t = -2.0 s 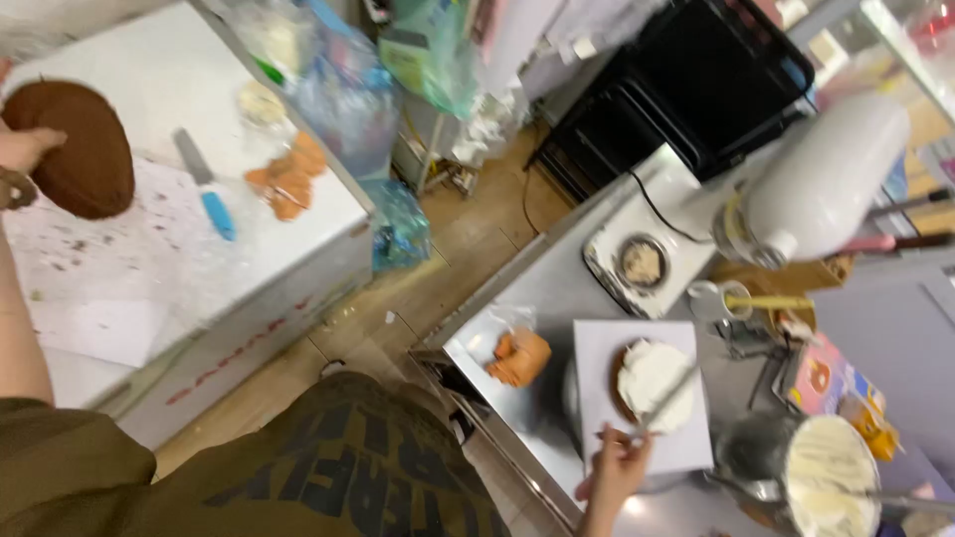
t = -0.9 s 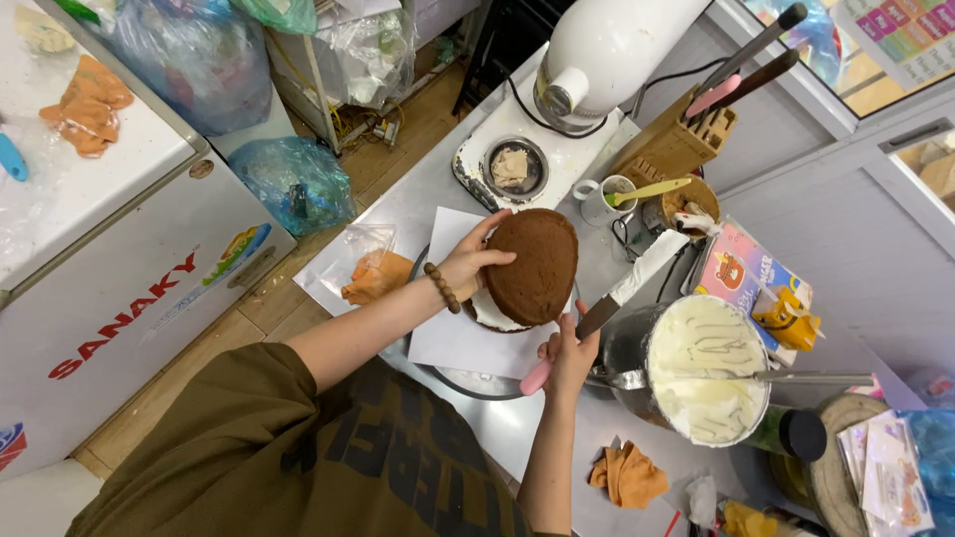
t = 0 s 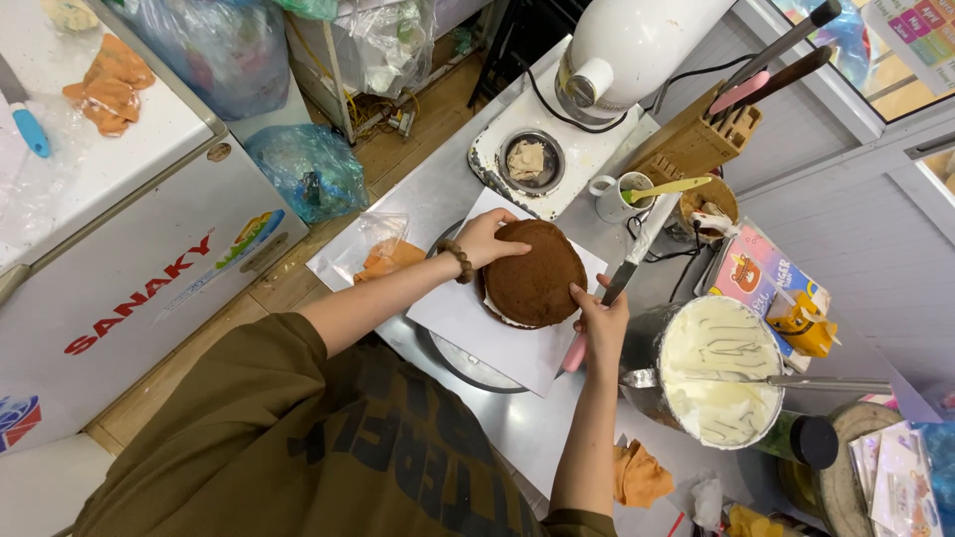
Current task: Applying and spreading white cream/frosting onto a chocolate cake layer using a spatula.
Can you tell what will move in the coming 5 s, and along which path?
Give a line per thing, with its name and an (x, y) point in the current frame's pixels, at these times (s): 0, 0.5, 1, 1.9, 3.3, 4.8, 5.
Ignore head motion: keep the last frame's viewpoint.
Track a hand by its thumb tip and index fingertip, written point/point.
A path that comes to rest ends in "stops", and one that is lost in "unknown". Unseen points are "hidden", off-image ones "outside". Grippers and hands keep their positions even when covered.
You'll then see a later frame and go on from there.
round chocolate cake layer: (533, 273) (526, 279) (526, 286) (510, 263) (507, 270) (515, 269) (515, 269)
pink-handled icing spatula: (622, 277) (633, 289) (597, 341) (802, 468) (565, 325) (559, 350) (639, 358)
left hand: (526, 248)/(517, 226) (527, 270)/(534, 222) (532, 302)/(553, 243) (465, 218)/(477, 196) (470, 303)/(505, 286) (464, 258)/(467, 212) (484, 308)/(496, 243)
right hand: (574, 289)/(598, 278) (581, 308)/(605, 309) (569, 333)/(578, 331) (827, 503)/(842, 489) (562, 337)/(553, 351) (563, 354)/(550, 360) (633, 399)/(636, 386)

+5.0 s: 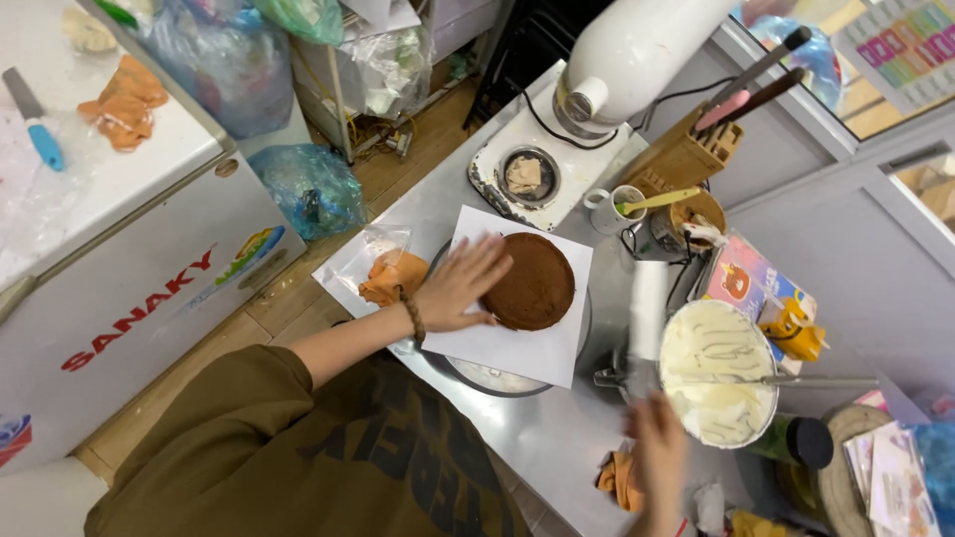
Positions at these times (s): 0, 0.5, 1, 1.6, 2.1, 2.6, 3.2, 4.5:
round chocolate cake layer: (525, 280) (539, 283) (535, 300) stops
pink-handled icing spatula: (645, 365) (835, 477) (797, 458) (721, 369) (518, 261) (548, 237) (546, 324) (528, 254)
square white cake board: (509, 297) (521, 297) (524, 302) (518, 302) (529, 323) (529, 318) (520, 322) (530, 314)
round metal cake turntable: (504, 310) (516, 310) (517, 313) (510, 315) (521, 330) (518, 330) (511, 328) (522, 322)
left hand: (498, 317)/(508, 255) (544, 384)/(571, 319) (461, 303)/(448, 252) (449, 308)/(430, 305) (450, 324)/(445, 302) (448, 327)/(453, 310) (445, 321)/(446, 314) (456, 339)/(456, 327)
right hand: (641, 405)/(642, 393) (862, 499)/(863, 488) (823, 467)/(802, 448) (772, 435)/(757, 397) (536, 269)/(534, 265) (568, 251)/(527, 241) (568, 355)/(551, 327) (536, 259)/(544, 262)

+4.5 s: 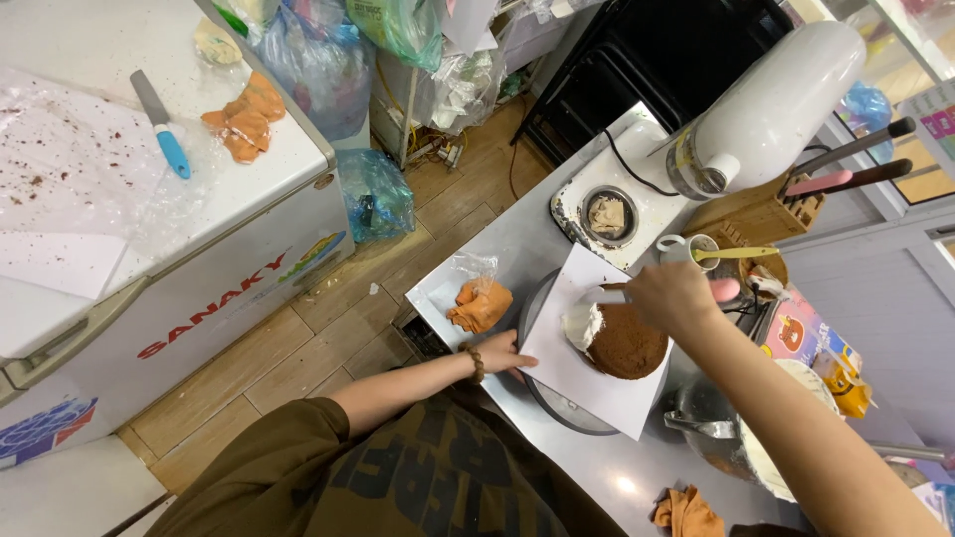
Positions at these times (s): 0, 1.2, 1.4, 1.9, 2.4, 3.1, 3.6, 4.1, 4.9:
round chocolate cake layer: (625, 334) (629, 331) (628, 333) (646, 348) (644, 361) (644, 361) (644, 361) (626, 368) (608, 364)
pink-handled icing spatula: (642, 294) (839, 345) (927, 458) (879, 431) (833, 457) (678, 364) (654, 350) (632, 357) (625, 359)
left hand: (535, 360)/(529, 346) (534, 275)/(528, 280) (523, 265)/(525, 267) (529, 350)/(516, 332) (545, 366)/(520, 343) (553, 378)/(524, 333) (554, 395)/(540, 353) (532, 359)/(507, 319) (543, 417)/(530, 389)
right hand: (650, 300)/(657, 303) (866, 365)/(854, 358) (939, 445)/(914, 431) (865, 416)/(848, 405) (852, 471)/(839, 463) (685, 367)/(676, 365) (655, 363)/(653, 354) (631, 365)/(645, 364) (622, 365)/(628, 365)

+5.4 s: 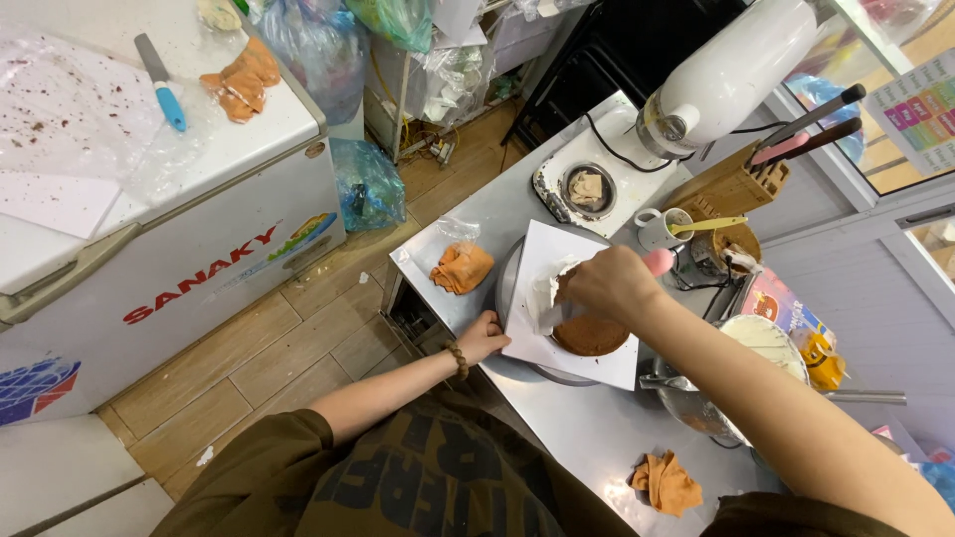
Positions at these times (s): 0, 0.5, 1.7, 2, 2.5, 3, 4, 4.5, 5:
round chocolate cake layer: (591, 316) (582, 306) (582, 306) (582, 306) (582, 315) (575, 311) (575, 311) (573, 313) (564, 299)
pink-handled icing spatula: (600, 291) (854, 341) (877, 449) (788, 352) (590, 290) (634, 276) (603, 270) (576, 287) (581, 274)
left hand: (509, 338)/(503, 323) (504, 333)/(490, 323) (499, 344)/(490, 326) (504, 346)/(489, 332) (497, 297)/(493, 287) (496, 295)/(493, 286) (496, 292)/(494, 283) (491, 278)/(491, 273) (520, 354)/(514, 340)
right hand: (594, 296)/(602, 296) (880, 343)/(858, 337) (886, 458)/(882, 449) (824, 384)/(801, 360) (597, 293)/(562, 296) (644, 286)/(635, 279) (613, 273)/(607, 272) (579, 293)/(574, 288) (588, 278)/(591, 278)

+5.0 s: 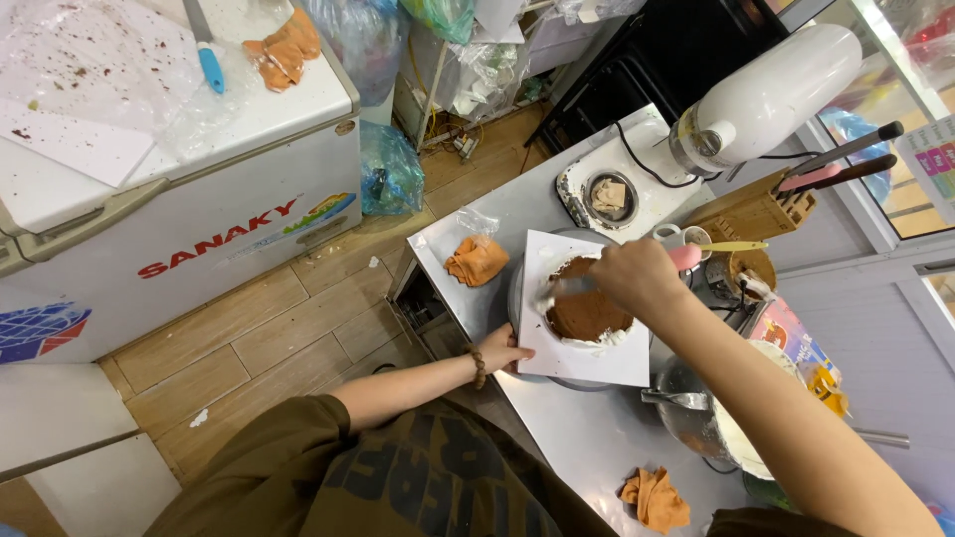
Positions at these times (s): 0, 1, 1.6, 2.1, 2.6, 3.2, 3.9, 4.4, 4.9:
pink-handled icing spatula: (610, 277) (605, 257) (611, 279) (614, 275) (618, 254) (886, 405) (853, 411) (808, 431) (725, 314)
left hand: (533, 352)/(527, 337) (535, 381)/(520, 365) (510, 299)/(511, 293) (517, 320)/(516, 301) (513, 304)/(514, 293) (510, 329)/(507, 314) (503, 324)/(502, 312) (507, 326)/(506, 312) (546, 379)/(547, 366)
right hand: (617, 282)/(620, 283) (617, 260)/(618, 258) (599, 286)/(608, 283) (611, 276)/(615, 279) (620, 271)/(597, 252) (903, 408)/(891, 401) (844, 392)/(836, 388) (824, 444)/(815, 445) (755, 342)/(735, 315)

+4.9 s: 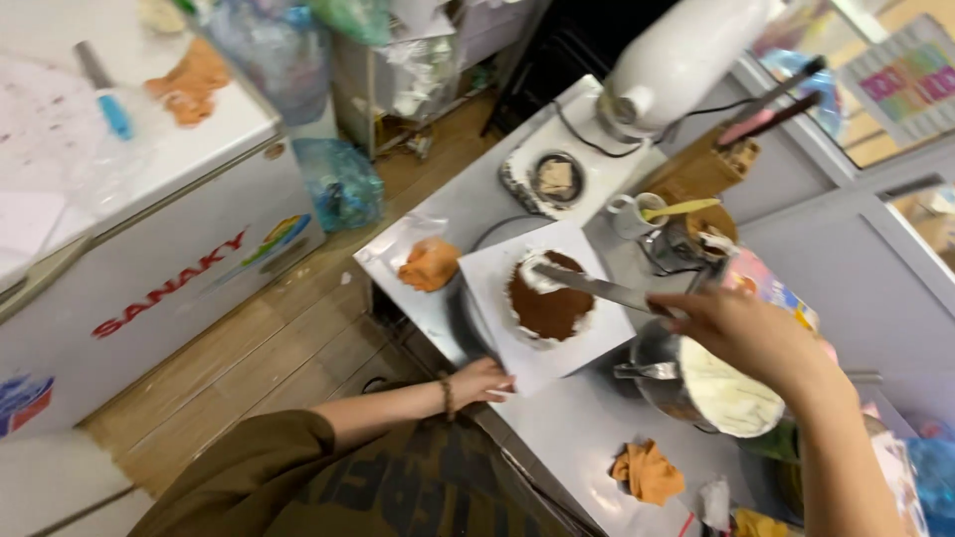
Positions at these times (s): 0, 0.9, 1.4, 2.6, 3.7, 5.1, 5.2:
pink-handled icing spatula: (645, 300) (543, 265) (547, 279) (541, 272) (541, 275) (546, 287) (546, 287)
left hand: (510, 382)/(511, 367) (475, 316)/(476, 323) (487, 345)/(484, 348) (478, 332)/(479, 320) (464, 298)/(458, 280) (399, 246)/(445, 249) (408, 259)/(445, 263)
right hand: (674, 325)/(656, 299) (553, 268)/(553, 266) (549, 289)/(566, 280) (535, 280)/(543, 283) (540, 276)/(546, 277) (549, 297)/(554, 302) (552, 293)/(555, 297)

